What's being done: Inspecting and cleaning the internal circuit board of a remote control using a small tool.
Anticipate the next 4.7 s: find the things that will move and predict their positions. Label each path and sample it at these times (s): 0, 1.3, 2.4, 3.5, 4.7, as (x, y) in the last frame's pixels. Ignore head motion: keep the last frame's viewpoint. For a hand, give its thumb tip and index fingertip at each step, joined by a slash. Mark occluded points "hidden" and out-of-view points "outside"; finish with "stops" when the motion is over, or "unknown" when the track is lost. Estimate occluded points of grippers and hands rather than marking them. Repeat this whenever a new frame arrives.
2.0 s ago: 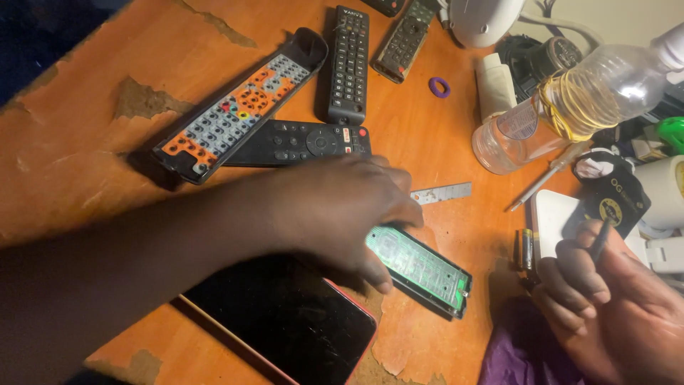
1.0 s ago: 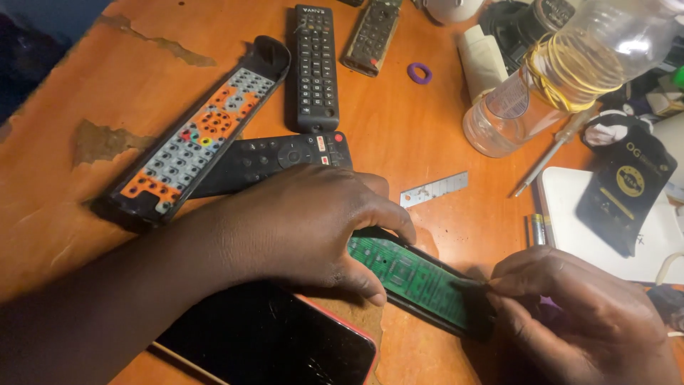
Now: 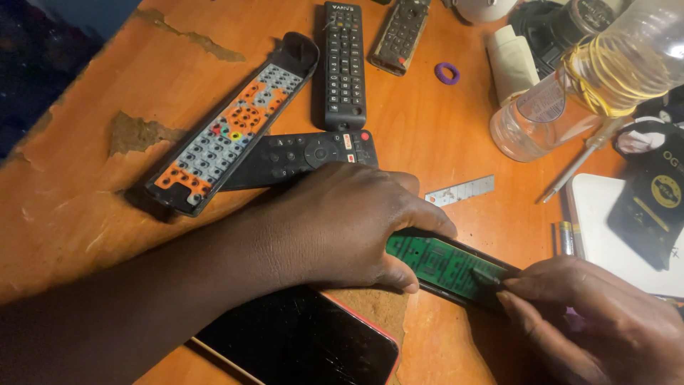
right hand: (504, 299)/(507, 291) (493, 298)/(495, 303) (495, 294)/(496, 302) (490, 293)/(496, 300) (501, 290)/(508, 300)

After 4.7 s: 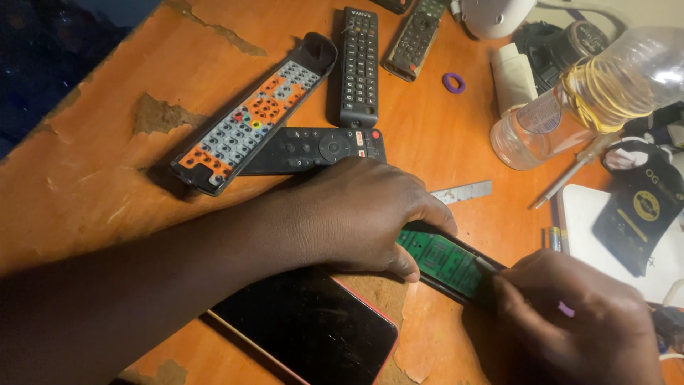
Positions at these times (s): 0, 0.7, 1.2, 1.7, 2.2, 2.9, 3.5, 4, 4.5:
opened remote half with green circuit board: (434, 256) (429, 257) (431, 255) (436, 248) (431, 253) (445, 212) (458, 208) (467, 202) (471, 204)
small thin dark tool: (486, 266) (468, 273) (463, 284) (470, 282) (459, 281) (471, 208) (481, 219) (496, 223) (484, 241)
left hand: (415, 282)/(450, 235) (414, 280)/(445, 235) (419, 279)/(451, 238) (420, 272)/(456, 233) (416, 270)/(441, 240) (432, 233)/(454, 198) (452, 238)/(470, 194) (460, 234)/(486, 187) (461, 235)/(486, 191)
right hand: (495, 284)/(501, 294) (481, 291)/(484, 296) (477, 300)/(485, 311) (480, 294)/(492, 309) (467, 288)/(487, 301) (477, 218)/(488, 215) (494, 235)/(500, 243) (511, 244)/(517, 256) (501, 256)/(508, 268)

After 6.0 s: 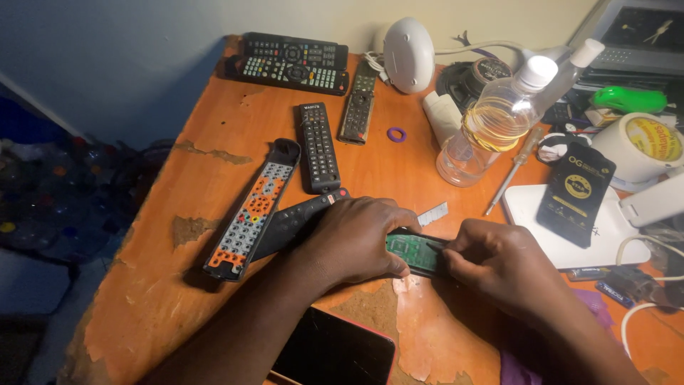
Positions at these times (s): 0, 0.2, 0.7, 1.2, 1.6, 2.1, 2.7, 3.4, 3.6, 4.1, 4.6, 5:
small thin dark tool: (436, 247) (437, 250) (441, 248) (435, 265) (435, 276) (432, 275) (435, 255) (434, 256) (432, 258) (433, 250) (432, 255) (435, 249)
left hand: (407, 275)/(418, 235) (405, 277)/(417, 238) (409, 284)/(423, 247) stops
right hand: (449, 257)/(462, 265) (447, 257)/(464, 269) (449, 257)/(464, 264) (446, 276)/(452, 285) (447, 283)/(454, 292) (449, 285)/(454, 289) (444, 263)/(462, 272) (442, 263)/(460, 274) (442, 266)/(456, 276) (445, 261)/(457, 267) (445, 266)/(458, 273) (447, 261)/(460, 267)

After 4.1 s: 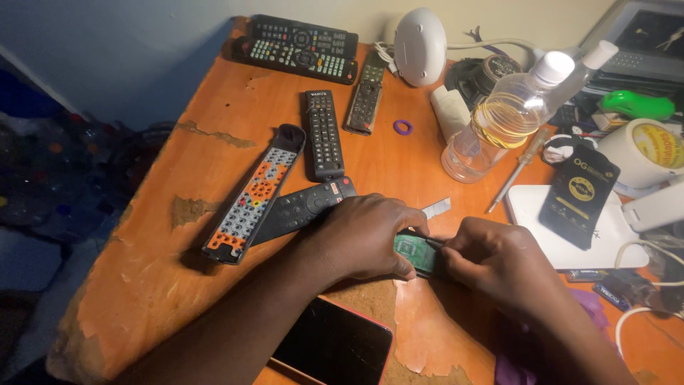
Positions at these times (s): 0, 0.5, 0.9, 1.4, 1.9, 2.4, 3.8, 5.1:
small thin dark tool: (435, 244) (433, 249) (437, 244) (434, 246) (432, 250) (433, 251) (431, 269) (432, 269)
right hand: (446, 256)/(458, 262) (445, 260)/(458, 268) (448, 255)/(462, 262) (446, 258)/(459, 266) (444, 261)/(461, 269) (445, 262)/(462, 271) (442, 277)/(448, 284) (446, 276)/(450, 282)

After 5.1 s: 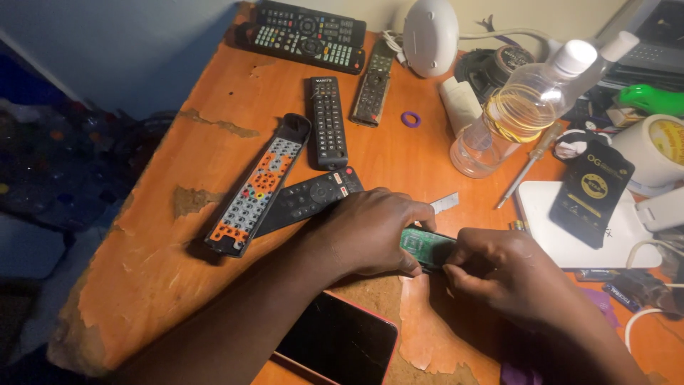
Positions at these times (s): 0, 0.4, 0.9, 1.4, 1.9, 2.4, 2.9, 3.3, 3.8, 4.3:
small thin dark tool: (438, 265) (441, 252) (431, 264) (431, 261) (430, 261) (431, 269) (431, 260) (431, 258) (432, 249) (435, 251)
right hand: (452, 272)/(456, 279) (453, 258)/(462, 267) (446, 274)/(451, 278) (450, 274)/(455, 278) (446, 272)/(449, 275) (448, 279)/(447, 281) (444, 270)/(445, 274) (442, 267)/(445, 272) (444, 258)/(455, 264) (445, 260)/(458, 269)

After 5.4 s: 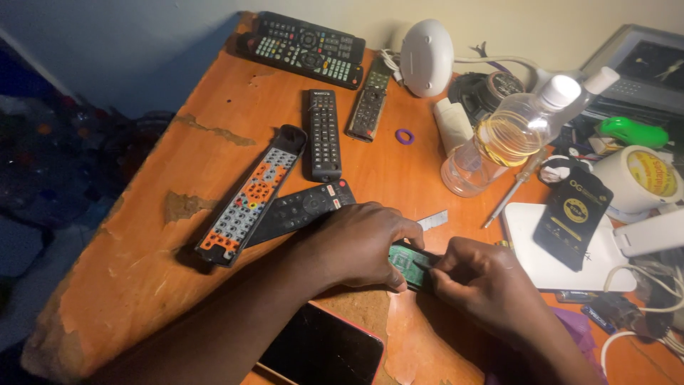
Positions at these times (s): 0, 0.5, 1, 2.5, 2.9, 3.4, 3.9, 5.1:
left hand: (400, 291)/(417, 256) (401, 291)/(418, 254) (400, 290)/(415, 255) (399, 290)/(414, 254) (400, 292)/(412, 255) (388, 291)/(405, 242) (387, 286)/(403, 244) (369, 278)/(408, 232)
right hand: (437, 277)/(445, 282) (438, 269)/(450, 279) (437, 274)/(449, 282) (430, 284)/(436, 291) (430, 277)/(442, 282) (429, 283)/(436, 288) (430, 286)/(434, 293) (456, 267)/(457, 270)

